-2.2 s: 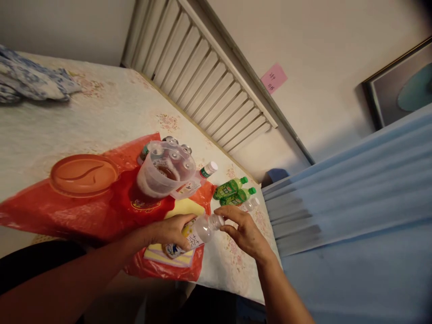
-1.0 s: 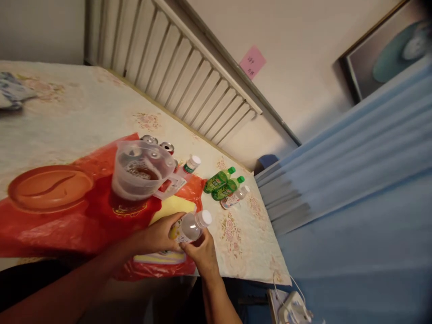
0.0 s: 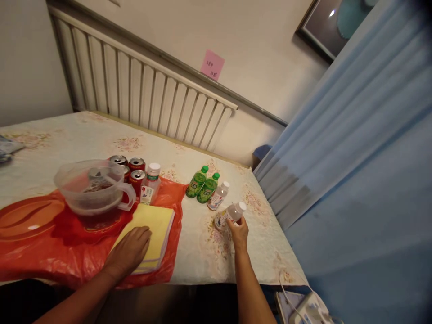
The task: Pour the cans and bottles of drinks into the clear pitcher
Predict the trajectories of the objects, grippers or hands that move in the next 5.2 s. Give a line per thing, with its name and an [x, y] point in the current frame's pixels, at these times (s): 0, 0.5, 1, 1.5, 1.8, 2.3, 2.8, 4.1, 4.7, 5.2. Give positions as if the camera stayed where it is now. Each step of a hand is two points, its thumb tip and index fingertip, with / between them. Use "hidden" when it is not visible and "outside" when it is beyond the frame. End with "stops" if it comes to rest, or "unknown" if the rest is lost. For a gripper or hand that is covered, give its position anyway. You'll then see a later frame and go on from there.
clear bottle with white and yellow label: [229, 216] [229, 205] stops
right hand: [228, 219]/[233, 215] [227, 208]/[231, 204] [220, 215]/[226, 212] stops

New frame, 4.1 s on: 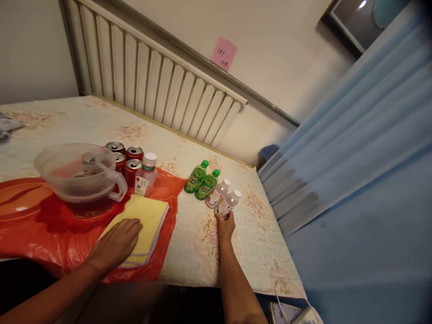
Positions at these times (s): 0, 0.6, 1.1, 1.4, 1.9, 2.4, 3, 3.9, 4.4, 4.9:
clear bottle with green neck band: [145, 176] [145, 176] [145, 176] [145, 176] [145, 176] [145, 176] [145, 176] [148, 178] [160, 190] [151, 244]
white bottle cap: [150, 157] [150, 157] [150, 157] [150, 157] [150, 157] [150, 157] [150, 157] [152, 160] [174, 169] [180, 210]
left hand: [136, 233]/[143, 228] [136, 233]/[143, 228] [135, 233]/[142, 229] [135, 233]/[142, 229] [135, 233]/[142, 228] [136, 233]/[142, 228] [135, 233]/[142, 230] [133, 237]/[141, 234] [133, 236]/[140, 234] [140, 272]/[144, 227]
right hand: [219, 213]/[225, 211] [218, 213]/[224, 213] [218, 213]/[224, 213] [218, 214]/[224, 213] [218, 213]/[224, 213] [218, 214]/[224, 212] [220, 220]/[229, 217] [141, 185]/[157, 170] [156, 191]/[167, 181] [147, 256]/[160, 227]

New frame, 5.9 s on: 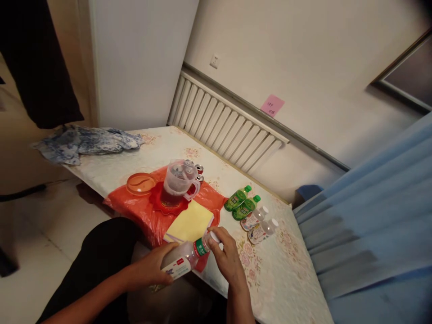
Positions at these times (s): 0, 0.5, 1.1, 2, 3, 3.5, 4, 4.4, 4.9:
clear bottle with green neck band: [182, 260] [161, 253] [149, 243] [135, 197] [182, 185] stops
white bottle cap: [214, 238] [204, 223] [194, 216] stops
clear plastic pitcher: [178, 183] [178, 183] [178, 183] [187, 181] [208, 183] stops
left hand: [168, 280]/[182, 247] [154, 270]/[165, 238] [145, 254]/[154, 226] [138, 205]/[133, 191] [176, 192]/[177, 181] [175, 194]/[178, 183] stops
right hand: [210, 239]/[206, 231] [207, 214]/[205, 218] [198, 205]/[198, 206] [209, 177]/[209, 187] [229, 169]/[234, 184] [225, 163]/[233, 175] [222, 161]/[232, 172] [222, 161]/[233, 171] [220, 161]/[231, 168]

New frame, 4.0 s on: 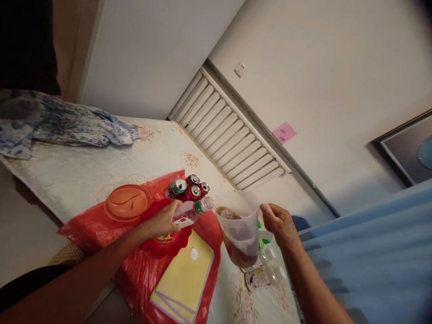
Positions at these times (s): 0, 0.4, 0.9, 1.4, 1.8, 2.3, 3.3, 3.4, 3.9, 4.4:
clear bottle with green neck band: [186, 215] [186, 215] [186, 215] [186, 215] [185, 215] [185, 216] [183, 209] [182, 207] [181, 201] [170, 186]
clear plastic pitcher: [240, 230] [241, 228] [241, 229] [241, 229] [241, 229] [241, 230] [226, 224] [225, 223] [223, 218] [200, 213]
left hand: [177, 226]/[183, 209] [176, 226]/[183, 210] [176, 226]/[183, 208] [176, 226]/[182, 209] [176, 226]/[182, 208] [175, 226]/[182, 210] [176, 222]/[179, 203] [177, 221]/[179, 202] [177, 216]/[178, 197] [171, 200]/[163, 181]

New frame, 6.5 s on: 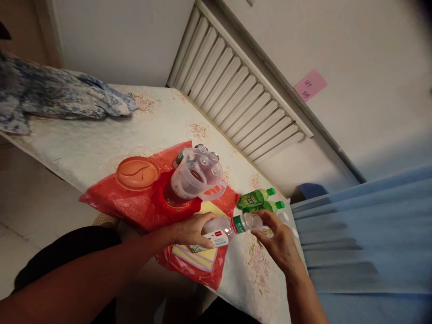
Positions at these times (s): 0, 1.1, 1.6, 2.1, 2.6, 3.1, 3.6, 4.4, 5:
clear bottle with green neck band: [219, 232] [221, 230] [222, 229] [223, 227] [232, 230] [289, 266] [312, 276] [298, 256] [294, 252]
white bottle cap: [259, 221] [259, 219] [260, 217] [256, 218] [264, 221] [334, 269] [349, 281] [326, 256] [322, 252]
left hand: [212, 247]/[219, 222] [211, 242]/[219, 221] [214, 240]/[221, 220] [213, 239]/[222, 217] [217, 244]/[225, 220] [212, 236]/[211, 228] [207, 234]/[203, 232] stops
right hand: [251, 229]/[254, 215] [254, 223]/[248, 212] [257, 211]/[251, 210] [255, 213]/[253, 216] [222, 241]/[229, 224] [272, 265]/[275, 257] [297, 269]/[299, 268] [277, 255]/[280, 254] [272, 253]/[276, 253]

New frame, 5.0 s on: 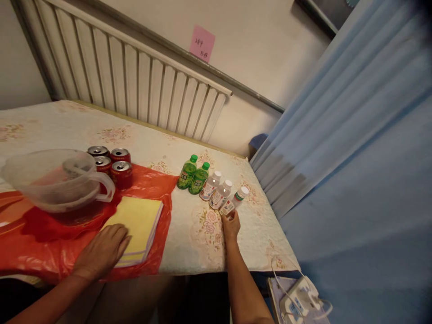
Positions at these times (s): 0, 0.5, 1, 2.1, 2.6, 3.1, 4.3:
clear plastic pitcher: [56, 185] [56, 185] [56, 185] [91, 184] [119, 208] [115, 234] [104, 250]
red scalloped plate: [66, 221] [66, 221] [66, 221] [71, 219] [62, 215] [45, 185] [87, 138]
left hand: [129, 237]/[128, 234] [127, 238]/[126, 240] [100, 249]/[102, 252] [61, 242]/[63, 237] [38, 244]/[38, 237] outside/[4, 209] outside/[8, 176]
right hand: [223, 214]/[228, 212] [227, 218]/[235, 217] [205, 227]/[206, 227] [122, 173]/[131, 189] [159, 198]/[163, 214] [155, 224]/[162, 239] [145, 235]/[151, 252]

